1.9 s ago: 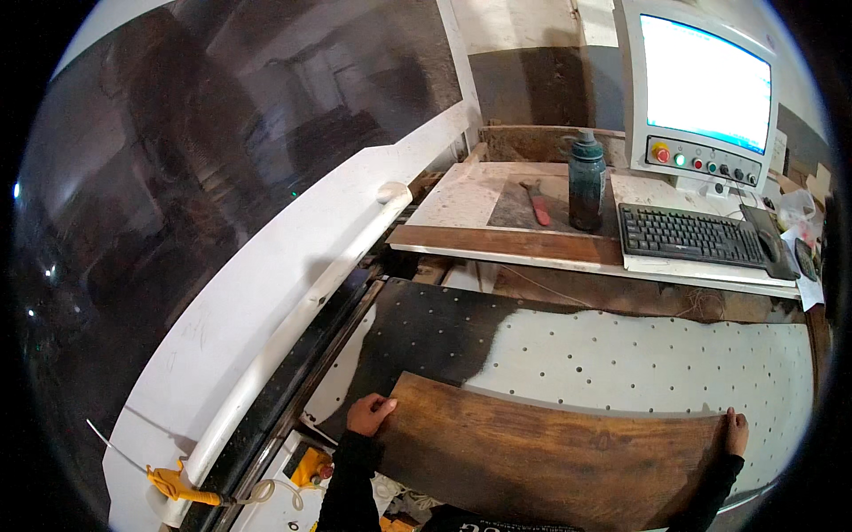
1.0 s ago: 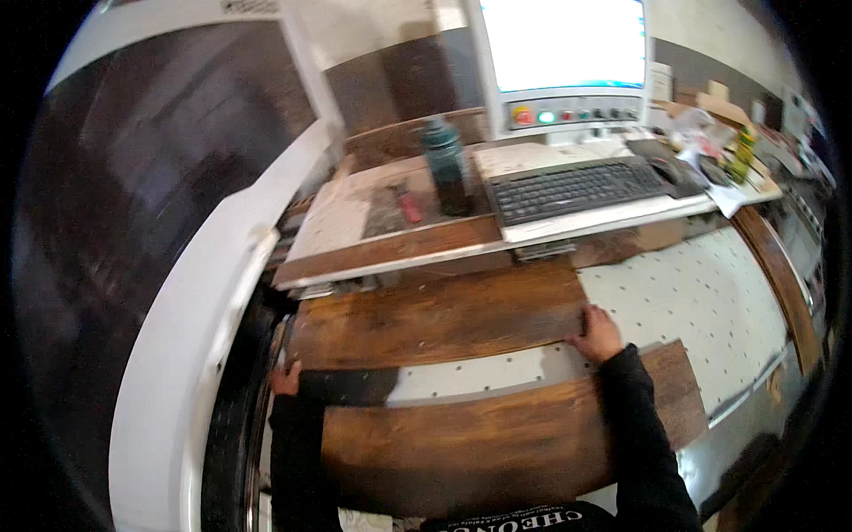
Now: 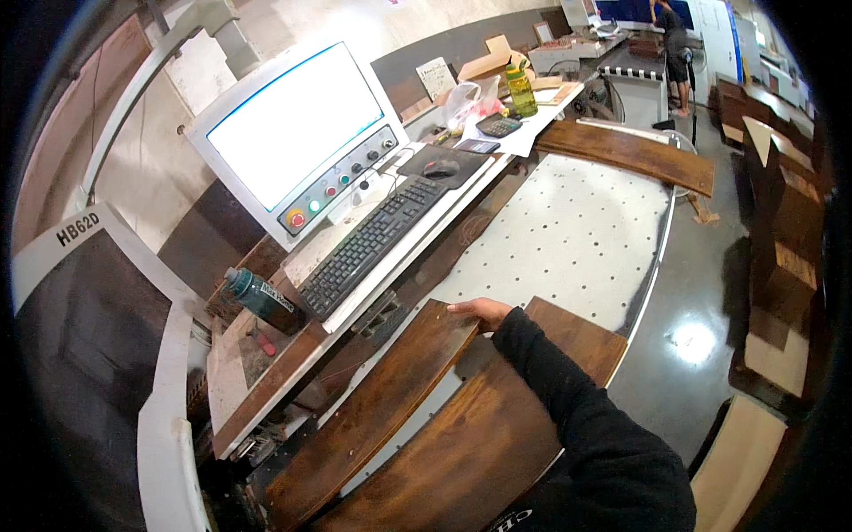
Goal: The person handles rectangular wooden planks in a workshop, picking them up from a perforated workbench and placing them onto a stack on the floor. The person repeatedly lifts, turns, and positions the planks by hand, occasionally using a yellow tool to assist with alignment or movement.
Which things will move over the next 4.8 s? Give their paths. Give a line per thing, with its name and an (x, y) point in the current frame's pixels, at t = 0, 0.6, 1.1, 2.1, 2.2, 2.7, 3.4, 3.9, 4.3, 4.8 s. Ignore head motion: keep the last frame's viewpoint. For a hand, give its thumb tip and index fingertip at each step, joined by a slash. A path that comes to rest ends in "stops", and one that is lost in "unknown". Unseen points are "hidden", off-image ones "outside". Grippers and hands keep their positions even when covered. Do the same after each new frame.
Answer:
dark brown wooden plank: (373, 406) (577, 295) (720, 203) (569, 196) stops
dark brown wooden plank: (473, 446) (473, 446) (473, 446) (473, 446) (473, 446) (446, 457) (327, 445) (319, 455) stops
left hand: (270, 510)/(273, 512) (323, 401)/(330, 390) (566, 186)/(564, 182) (529, 346)/(507, 330) (481, 401)/(454, 388) outside (302, 510)/(286, 522) (292, 502)/(275, 519) stops
right hand: (450, 307)/(451, 316) (706, 239)/(697, 244) (797, 284)/(796, 273) (690, 199)/(689, 187) (665, 221)/(659, 209) (562, 330)/(550, 300) (393, 411)/(387, 367) (393, 454)/(361, 395) (374, 452)/(352, 399) (372, 444)/(354, 398)

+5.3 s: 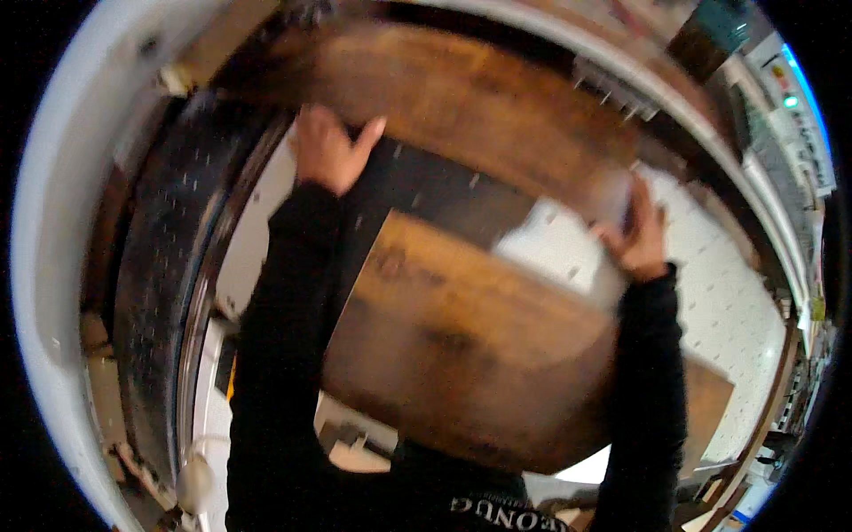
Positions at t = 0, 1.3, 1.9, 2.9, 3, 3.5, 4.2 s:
dark brown wooden plank: (453, 113) hidden (426, 89) (504, 81) (504, 79) (502, 82) (531, 88)
left hand: (377, 127)/(318, 112) (385, 80)/(341, 96) (393, 133)/(318, 110) (382, 132)/(314, 112) (382, 132)/(314, 112) (381, 133)/(315, 113) (346, 195)/(340, 220)

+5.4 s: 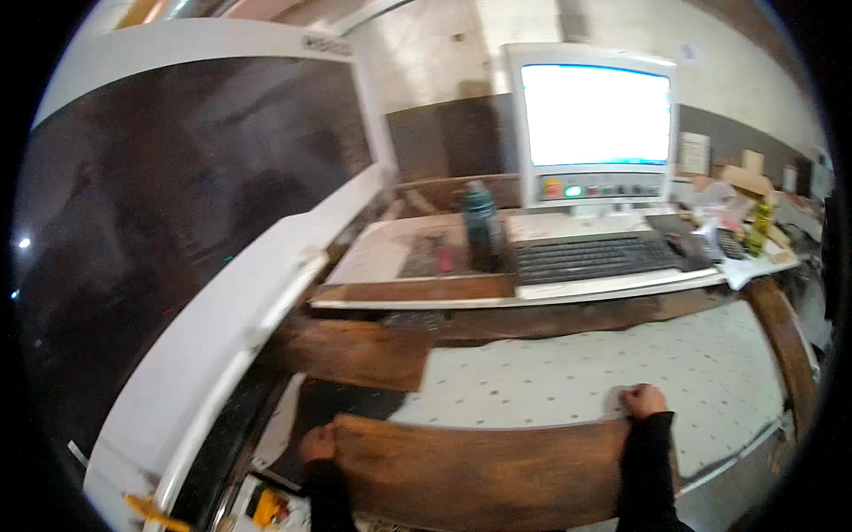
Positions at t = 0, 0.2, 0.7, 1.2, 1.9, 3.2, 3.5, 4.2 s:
left hand: (328, 428)/(321, 434) (308, 435)/(300, 429) (317, 429)/(307, 434) (301, 424)/(296, 425) (298, 427)/(300, 433) (301, 446)/(299, 428) stops
right hand: (625, 394)/(633, 400) (606, 392)/(613, 397) (615, 393)/(621, 399) (614, 394)/(621, 399) (618, 394)/(625, 399) (630, 389)/(634, 396) (631, 388)/(634, 395) (621, 396)/(630, 398)

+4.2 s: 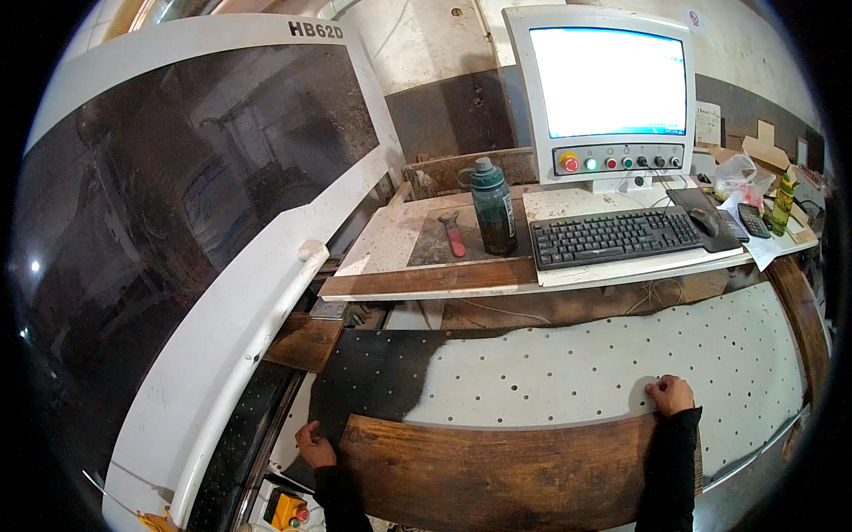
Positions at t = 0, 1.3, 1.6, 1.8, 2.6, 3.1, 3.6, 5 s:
left hand: (317, 440)/(314, 423) (321, 438)/(315, 421) (319, 440)/(313, 423) (324, 438)/(318, 420) (323, 438)/(316, 423) (312, 417)/(307, 413) unknown
right hand: (651, 388)/(661, 390) (659, 383)/(665, 384) (650, 388)/(660, 388) (651, 390)/(660, 389) (651, 388)/(661, 392) (646, 392)/(653, 394) (643, 390)/(651, 391) (672, 368)/(675, 367)

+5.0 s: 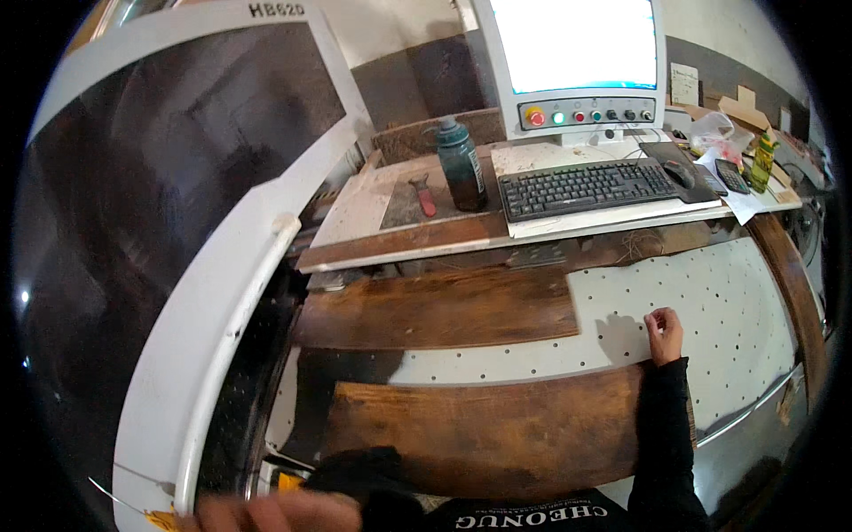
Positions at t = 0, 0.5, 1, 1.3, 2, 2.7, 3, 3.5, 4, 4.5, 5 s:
dark brown wooden plank: (437, 310) (437, 310) (429, 317) (435, 313) (445, 320) (453, 321) (458, 319) (445, 328) (451, 321) (451, 333) (482, 313)
yellow air blow gun: (162, 520) (162, 520) (162, 520) (167, 523) (371, 390) (479, 360) (355, 359) (361, 421) (161, 504) (172, 519) (172, 519)
left hand: outside (317, 353)/(299, 352) (186, 525)/outside (173, 508)/(147, 528) (384, 397)/(360, 389) (497, 373)/(477, 353) (369, 371)/(341, 364) (359, 423)/(351, 418) (161, 488)/(158, 472) (310, 365)/(286, 357) (304, 345)/(288, 338)
right hand: (649, 318)/(653, 316) (603, 322)/(617, 296) (544, 345)/(546, 310) (435, 355)/(432, 326) (442, 363)/(441, 315) (428, 369)/(425, 336) (433, 368)/(435, 331) (442, 372)/(434, 348) (466, 371)/(462, 347) (605, 334)/(622, 312) (610, 298)/(621, 318)

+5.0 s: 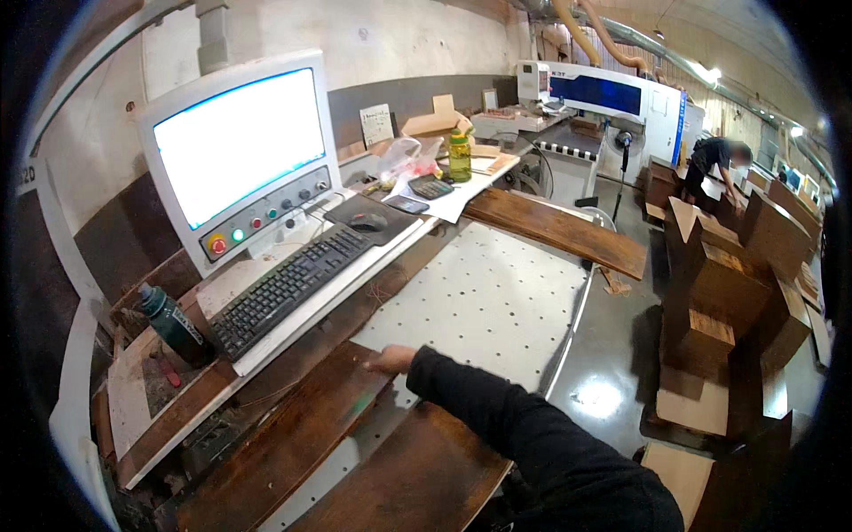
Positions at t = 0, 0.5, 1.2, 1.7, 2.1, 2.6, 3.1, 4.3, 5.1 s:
dark brown wooden plank: (286, 439) (540, 339) (617, 220) (515, 229) (515, 229) (515, 229) (515, 229) (515, 229) hidden
dark brown wooden plank: (406, 485) (406, 485) (406, 485) (406, 485) (362, 531) (253, 526) (225, 513) (201, 502) (224, 475)
left hand: outside (370, 399)/(365, 391) (600, 270)/(586, 250) (409, 455)/(382, 450) outside outside outside outside (198, 523)/(176, 530)
right hand: (364, 367)/(388, 373) (671, 307)/(667, 315) (667, 276)/(668, 274) (635, 261)/(639, 251) (491, 400)/(479, 367) (355, 460)/(341, 414) (317, 490)/(281, 436) (278, 495)/(256, 446) (258, 468)/(240, 431)

